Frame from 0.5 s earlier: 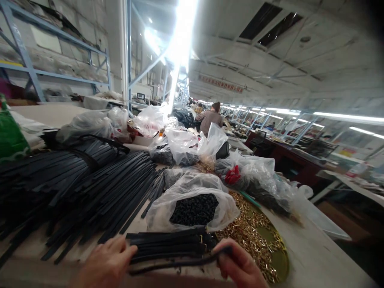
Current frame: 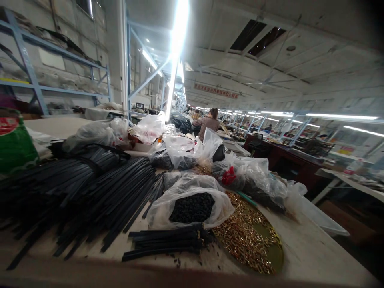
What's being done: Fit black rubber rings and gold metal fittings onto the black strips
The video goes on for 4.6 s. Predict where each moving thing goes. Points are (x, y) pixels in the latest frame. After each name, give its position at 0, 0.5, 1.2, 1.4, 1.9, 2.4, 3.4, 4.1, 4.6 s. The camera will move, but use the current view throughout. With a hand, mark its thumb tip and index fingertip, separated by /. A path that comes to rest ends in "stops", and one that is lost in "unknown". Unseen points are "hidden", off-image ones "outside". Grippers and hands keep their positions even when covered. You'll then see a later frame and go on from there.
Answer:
black strip: outside outside (184, 280) (176, 267) (177, 259) (179, 261) (180, 253) (189, 249) (195, 254)
black rubber ring: hidden hidden (205, 263) (199, 258) (187, 248) (181, 260) (180, 247) hidden hidden

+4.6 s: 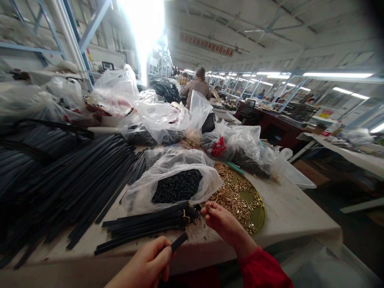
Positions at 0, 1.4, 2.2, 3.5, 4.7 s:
black strip: (175, 246) (155, 234) (145, 237) (153, 248) (162, 247)
gold metal fitting: (208, 209) (164, 244) (160, 233) (159, 240) (156, 247)
left hand: (177, 246)/(174, 260) (164, 236)/(165, 240) (156, 235)/(153, 248) (157, 249)/(157, 263) (159, 252)/(152, 260)
right hand: (208, 209)/(205, 207) (166, 242)/(158, 221) (157, 248)/(158, 249) (162, 239)/(163, 239) (160, 253)/(162, 258)

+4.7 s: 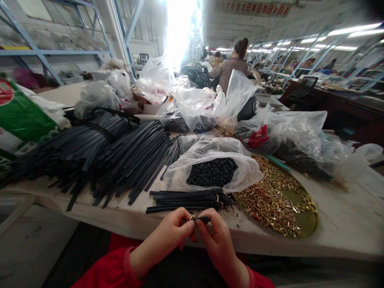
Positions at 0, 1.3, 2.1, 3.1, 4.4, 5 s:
black strip: (200, 219) (192, 196) (189, 208) (188, 220) (195, 236) (194, 242)
gold metal fitting: (195, 218) (200, 193) (196, 207) (197, 216) (209, 233) (210, 234)
left hand: (199, 222)/(192, 227) (193, 194)/(191, 201) (191, 209)/(192, 216) (195, 217)/(193, 216) (198, 239)/(197, 236) (193, 246)/(200, 237)
right hand: (198, 223)/(200, 228) (199, 188)/(199, 190) (197, 205)/(192, 201) (199, 219)/(198, 222) (199, 234)/(200, 237) (199, 236)/(200, 240)

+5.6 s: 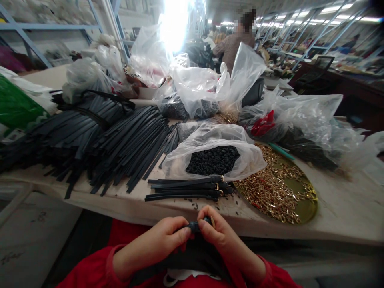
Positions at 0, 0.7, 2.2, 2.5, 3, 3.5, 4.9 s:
black strip: (191, 229) (196, 236) (201, 233) (199, 230) (199, 235) (184, 252) (200, 189)
bundle of black strips with gold fittings: (186, 189) (186, 189) (186, 189) (186, 189) (186, 189) (186, 189) (194, 188)
black rubber ring: (194, 227) (197, 234) hidden (204, 229) (205, 232) (205, 235) hidden
left hand: (194, 230)/(189, 246) (200, 235)/(197, 248) (201, 239)/(200, 252) (202, 235)/(203, 242) (201, 240)/(202, 250) (206, 237)/(202, 247) (181, 192)/(187, 187)
right hand: (200, 220)/(201, 224) (199, 232)/(201, 236) (206, 238)/(199, 227) (210, 236)/(203, 226) (208, 237)/(200, 229) (211, 228)/(202, 222) (221, 201)/(219, 194)

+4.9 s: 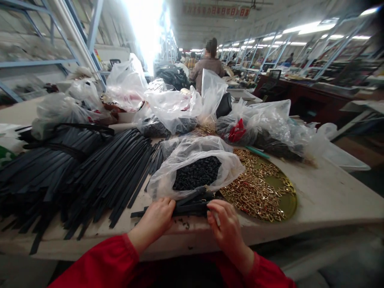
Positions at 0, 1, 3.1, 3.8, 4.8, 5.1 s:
bundle of black strips with gold fittings: (180, 208) outside hidden hidden hidden hidden
black strip: hidden hidden hidden (171, 219) (131, 226) (129, 235)
left hand: (169, 215)/(175, 208) outside/(263, 252) (145, 172)/(142, 175) (153, 198)/(155, 193) (142, 181)/(149, 179) (146, 187)/(155, 186)
right hand: (207, 216)/(204, 209) (352, 271)/(337, 263) (195, 210)/(191, 208) (174, 236)/(177, 244) (194, 185)/(193, 186) (193, 183)/(195, 186)

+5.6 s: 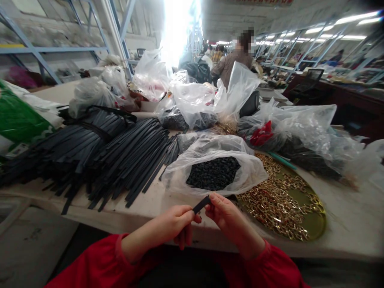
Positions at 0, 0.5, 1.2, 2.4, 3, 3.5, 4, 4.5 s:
black strip: (196, 210) (183, 235) (194, 223) (198, 237) (196, 206) (226, 229) (193, 235) (210, 233)
black rubber ring: (209, 198) (204, 208) (201, 218) (200, 236) hidden hidden hidden hidden
left hand: (197, 214)/(202, 224) (196, 223)/(204, 231) (192, 226)/(197, 237) (195, 240)/(194, 255) (202, 239)/(204, 239) (215, 249)/(214, 271) (165, 249)/(167, 228) (212, 239)/(209, 254)
right hand: (209, 195)/(209, 200) (204, 205)/(209, 215) (203, 212)/(204, 223) (202, 235)/(202, 232) (205, 241)/(200, 238) (198, 246)/(201, 245) (205, 219)/(204, 224) (214, 216)/(210, 216)

